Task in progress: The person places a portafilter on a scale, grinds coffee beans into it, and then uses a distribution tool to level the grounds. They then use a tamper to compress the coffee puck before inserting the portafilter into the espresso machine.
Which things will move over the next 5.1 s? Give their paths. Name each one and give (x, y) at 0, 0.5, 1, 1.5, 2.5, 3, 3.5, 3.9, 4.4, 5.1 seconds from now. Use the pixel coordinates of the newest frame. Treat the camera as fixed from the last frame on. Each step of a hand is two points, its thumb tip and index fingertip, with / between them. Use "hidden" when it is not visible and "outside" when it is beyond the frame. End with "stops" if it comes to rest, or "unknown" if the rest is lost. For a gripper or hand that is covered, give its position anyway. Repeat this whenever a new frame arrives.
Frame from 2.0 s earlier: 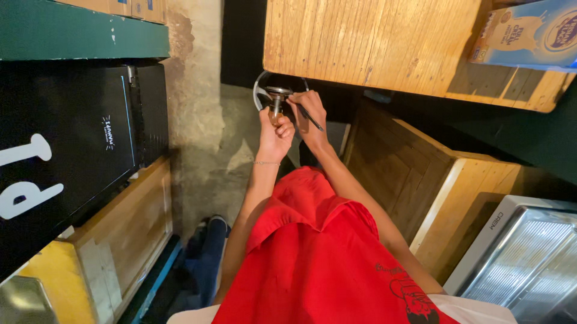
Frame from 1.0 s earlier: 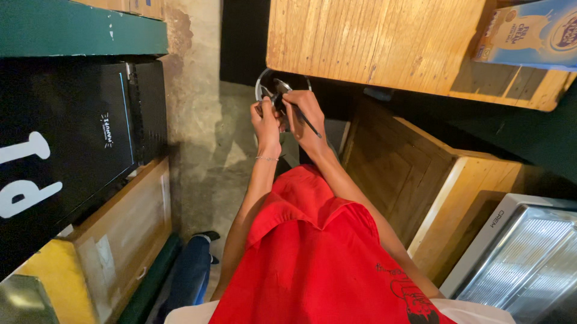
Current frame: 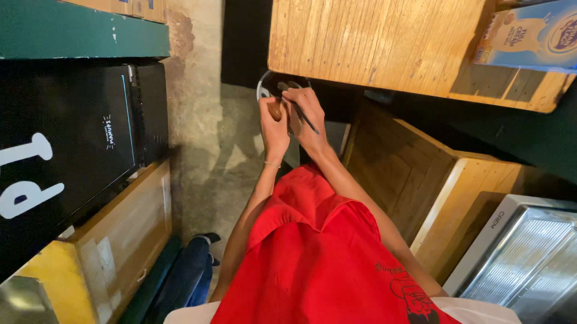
steel tamper with wooden handle: (276, 105) (282, 104) (284, 105) (277, 100) (287, 102) (291, 100) (287, 108) (292, 102) (288, 107) (289, 110)
thin black cleaning brush: (301, 112) (316, 117) (307, 101) (309, 115) (310, 121) (312, 122) (312, 102) (317, 114) (312, 98) (310, 90)
left hand: (283, 101)/(276, 98) (286, 103)/(278, 96) (288, 111)/(285, 102) (276, 98)/(273, 99) (275, 102)/(286, 115) (279, 99)/(289, 113) (291, 114)/(288, 104) (292, 115)/(294, 111) (289, 121)/(293, 123) (293, 121)/(295, 125)
right hand: (285, 100)/(282, 95) (301, 106)/(299, 101) (294, 95)/(293, 91) (297, 104)/(293, 99) (298, 112)/(294, 110) (302, 114)/(297, 111) (295, 101)/(297, 99) (308, 110)/(307, 108) (296, 94)/(297, 91) (292, 87)/(293, 85)

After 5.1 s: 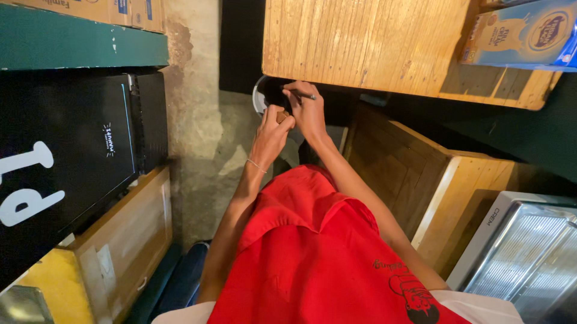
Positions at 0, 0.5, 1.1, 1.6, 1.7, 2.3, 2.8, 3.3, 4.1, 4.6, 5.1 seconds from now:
steel tamper with wooden handle: (281, 113) (266, 106) (270, 114) (277, 109) (278, 112) (277, 113) (279, 118) (277, 117) (274, 117) stops
thin black cleaning brush: (301, 94) (305, 116) (299, 107) (302, 125) (299, 124) (333, 118) (339, 100) (326, 91) (332, 103) (323, 96) (323, 96)
left hand: (285, 124)/(287, 128) (269, 105)/(263, 103) (276, 110)/(271, 108) (273, 105)/(276, 118) (277, 110)/(277, 118) (268, 105)/(276, 123) (270, 107)/(273, 127) (267, 107)/(266, 124) (263, 110)/(267, 125) stops
right hand: (284, 92)/(284, 89) (290, 110)/(288, 108) (288, 102)/(289, 103) (287, 111)/(285, 110) (283, 108)/(281, 108) (312, 110)/(314, 109) (317, 97)/(316, 95) (305, 94)/(304, 93) (313, 104)/(313, 105) (297, 107)/(297, 107) (305, 115)/(305, 112)

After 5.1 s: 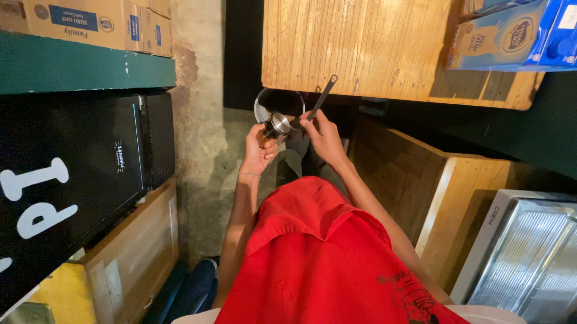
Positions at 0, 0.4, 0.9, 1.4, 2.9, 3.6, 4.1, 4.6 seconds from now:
steel tamper with wooden handle: (274, 129) (291, 136) (351, 163) (397, 235) outside outside stops
thin black cleaning brush: (318, 103) (343, 118) (382, 165) (406, 232) (390, 318) outside outside outside
left hand: (264, 123)/(267, 135) (286, 126)/(284, 142) (359, 154)/(345, 164) (413, 235)/(399, 235) outside outside outside outside
right hand: (302, 121)/(303, 119) (327, 134)/(326, 133) (385, 182)/(379, 181) (421, 267)/(413, 262) outside outside outside outside

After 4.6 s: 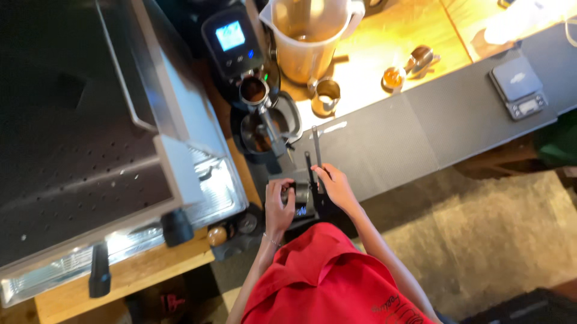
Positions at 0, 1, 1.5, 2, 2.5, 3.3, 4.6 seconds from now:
thin black cleaning brush: (317, 157) (303, 126) stops
portafilter with black handle: (261, 108) (261, 108) (259, 108) (257, 113) (282, 176) (299, 192) (297, 192)
metal dosing ring: (253, 89) (253, 89) (251, 92) (250, 98) (268, 168) (283, 191) (282, 192)
left hand: (291, 189)/(292, 182) (289, 177)/(287, 169) (274, 187)/(269, 180) (268, 200)/(262, 192) (271, 207)/(266, 199) (273, 222)/(269, 213) (269, 208)/(264, 196)
right hand: (318, 169)/(314, 171) (306, 133)/(307, 131) (271, 137)/(276, 133) (257, 130)/(259, 139) (289, 187)/(298, 192) (308, 199)/(315, 201) (298, 151)/(304, 150)

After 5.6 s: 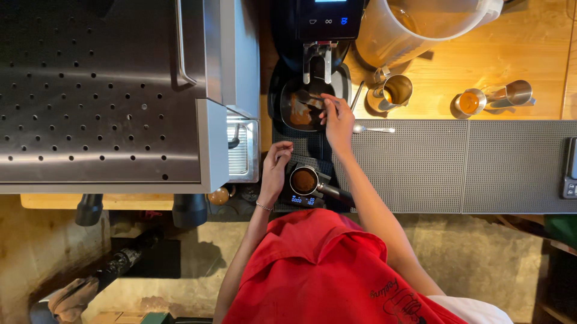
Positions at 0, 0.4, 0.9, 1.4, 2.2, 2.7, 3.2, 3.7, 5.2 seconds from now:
portafilter with black handle: (318, 187) (318, 187) (318, 187) (318, 187) (318, 187) (318, 187) (318, 187) (318, 187) (262, 232)
metal dosing ring: (304, 181) (304, 181) (304, 181) (304, 181) (304, 181) (304, 181) (304, 181) (304, 181) (252, 219)
large metal spoon: (317, 101) (315, 108) (321, 119) (327, 155) (340, 176) (327, 132) (318, 124) (315, 120) (315, 120)
left hand: (287, 153)/(291, 143) (287, 149)/(290, 138) (286, 157)/(289, 147) (286, 177)/(289, 168) (282, 190)/(285, 182) (278, 185)/(281, 176) (284, 167)/(288, 159) (286, 169)/(289, 162) (240, 236)/(251, 234)
right hand: (328, 102)/(323, 98) (333, 104)/(325, 104) (342, 112)/(332, 113) (361, 149)/(349, 149) (372, 179)/(361, 176) (349, 138)/(340, 133) (336, 128)/(328, 123) (336, 148)/(337, 137) (267, 250)/(274, 243)

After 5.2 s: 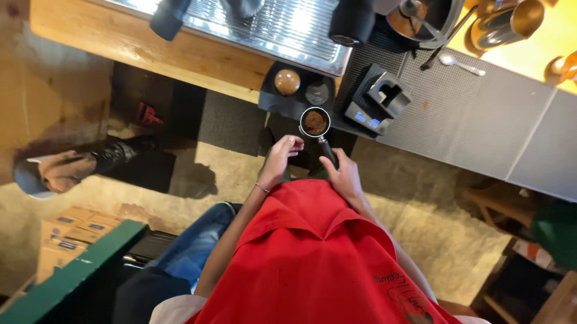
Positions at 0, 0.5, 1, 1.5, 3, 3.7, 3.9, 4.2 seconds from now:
portafilter with black handle: (322, 139) (304, 138) (299, 140) stops
metal dosing ring: (315, 121) (307, 121) (304, 124) (307, 125) (325, 116) (327, 114) stops
round black distribution tool: (317, 93) (317, 93) (317, 93) (317, 93) (317, 93) (318, 97) (312, 119) (307, 127)
left hand: (292, 138)/(302, 142) (298, 148)/(305, 152) (300, 145)/(301, 159) (300, 146)/(297, 159) stops
right hand: (321, 159)/(328, 154) (300, 154)/(302, 154) (295, 137)/(320, 116) (298, 141)/(314, 110) (322, 132)/(332, 99) (307, 111)/(315, 81) (304, 132)/(307, 103) (304, 141)/(302, 113)

